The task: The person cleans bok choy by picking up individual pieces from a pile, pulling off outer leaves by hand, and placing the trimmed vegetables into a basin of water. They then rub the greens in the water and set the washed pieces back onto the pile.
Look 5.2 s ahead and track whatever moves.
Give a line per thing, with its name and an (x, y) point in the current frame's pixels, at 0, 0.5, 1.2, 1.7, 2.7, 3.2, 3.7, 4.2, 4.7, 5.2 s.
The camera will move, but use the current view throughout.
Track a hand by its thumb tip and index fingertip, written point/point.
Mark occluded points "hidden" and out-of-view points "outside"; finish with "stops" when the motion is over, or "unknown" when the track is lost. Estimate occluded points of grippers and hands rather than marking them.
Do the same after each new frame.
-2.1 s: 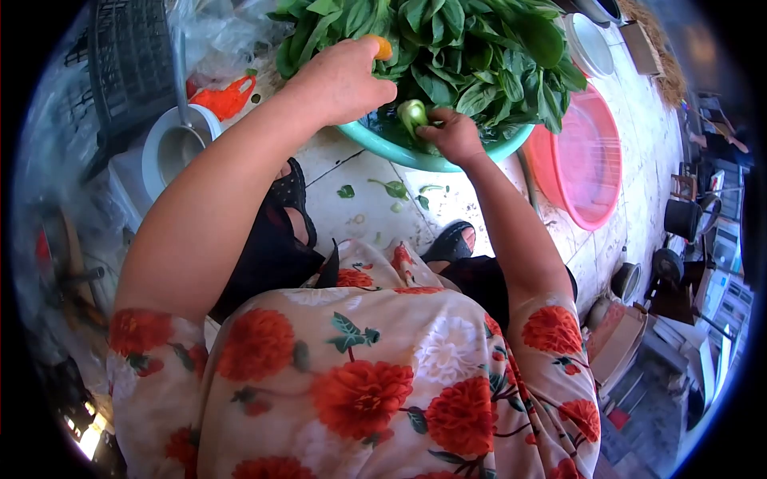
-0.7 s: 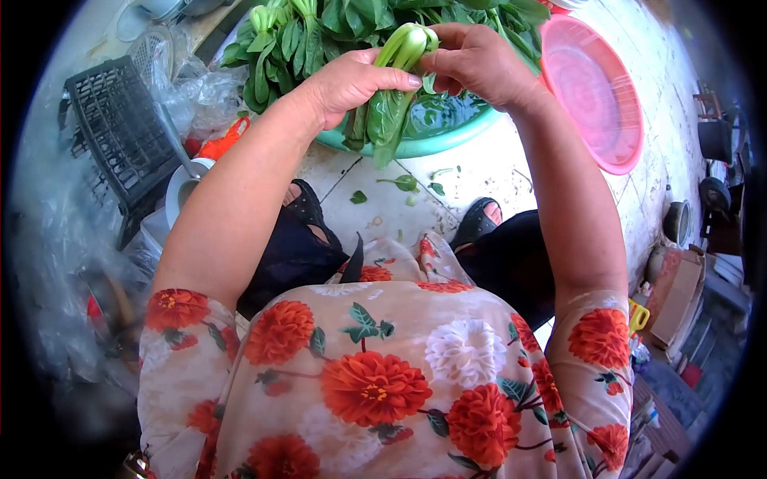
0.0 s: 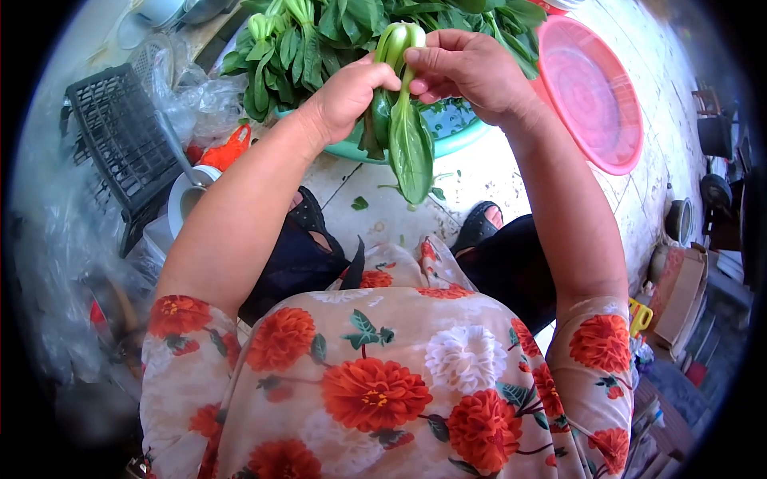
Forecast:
bok choy bunch: (399, 96) (388, 92) (335, 78) (317, 78) (355, 88) (365, 94) (375, 109) (322, 81) (286, 76) (275, 74)
left hand: (396, 80)/(416, 62) (415, 97)/(423, 76) (358, 72)/(357, 55) (334, 72)/(340, 51) (356, 90)/(383, 62) (388, 74)/(392, 70) (402, 111)/(401, 86) (348, 57)/(346, 55) (303, 61)/(299, 49) (291, 61)/(290, 48)
right hand: (410, 54)/(414, 63) (411, 53)/(426, 56) (396, 74)/(396, 77) (417, 118)/(412, 118) (385, 83)/(375, 77) (373, 96)/(375, 96) (377, 72)/(385, 57) (423, 66)/(426, 73) (413, 140)/(416, 139) (407, 139)/(412, 137)

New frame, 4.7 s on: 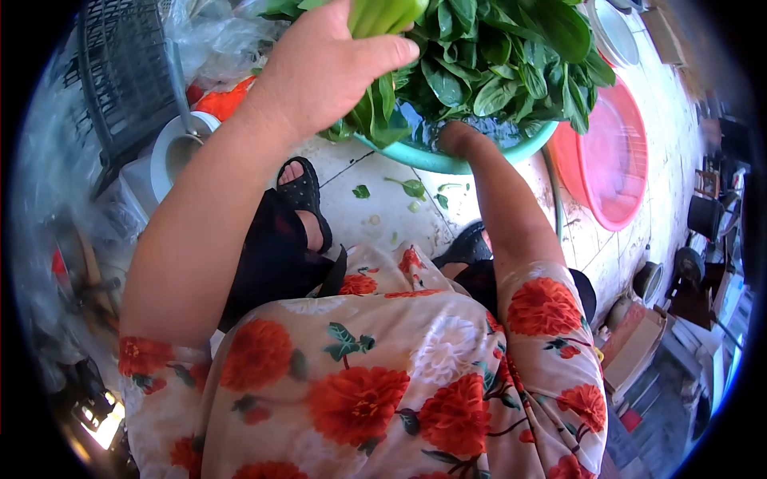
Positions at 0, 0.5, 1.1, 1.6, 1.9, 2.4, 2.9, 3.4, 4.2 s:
bok choy bunch: (379, 54) (363, 44) (329, 40) (396, 29) (436, 63) (494, 133) (502, 150) (499, 175) (500, 120)
left hand: (415, 47)/(404, 27) (397, 40)/(389, 19) (351, 54)/(346, 24) (415, 50)/(393, 8) (447, 75)/(437, 33) (526, 159)/(524, 119) (526, 179)/(531, 157) (537, 201)/(537, 166) (529, 121)/(522, 124)
right hand: (439, 145)/(440, 144) (433, 143)/(437, 141) (429, 148)/(433, 143) (444, 148)/(446, 141) (490, 153)/(489, 134) (553, 117)/(535, 130) (553, 112)/(539, 122) (533, 122)/(538, 111) (572, 111)/(547, 102)

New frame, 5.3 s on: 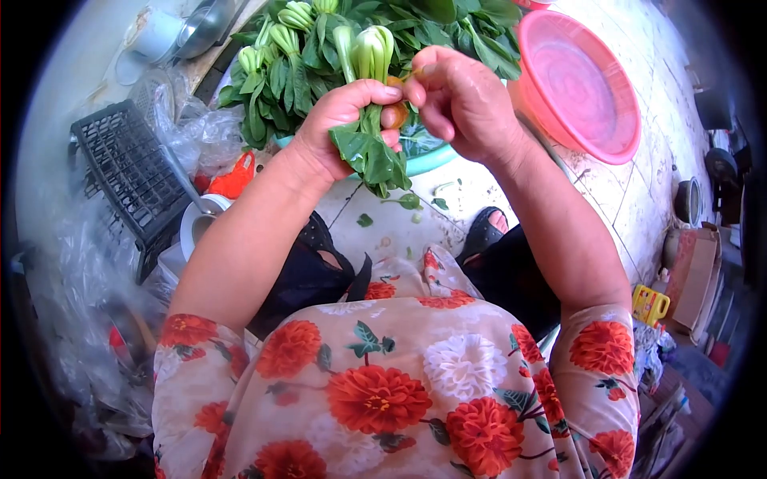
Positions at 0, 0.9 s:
bok choy bunch: (370, 102) (392, 139)
left hand: (387, 90)/(401, 95) (404, 165)/(396, 155)
right hand: (430, 63)/(416, 76) (407, 165)/(420, 116)

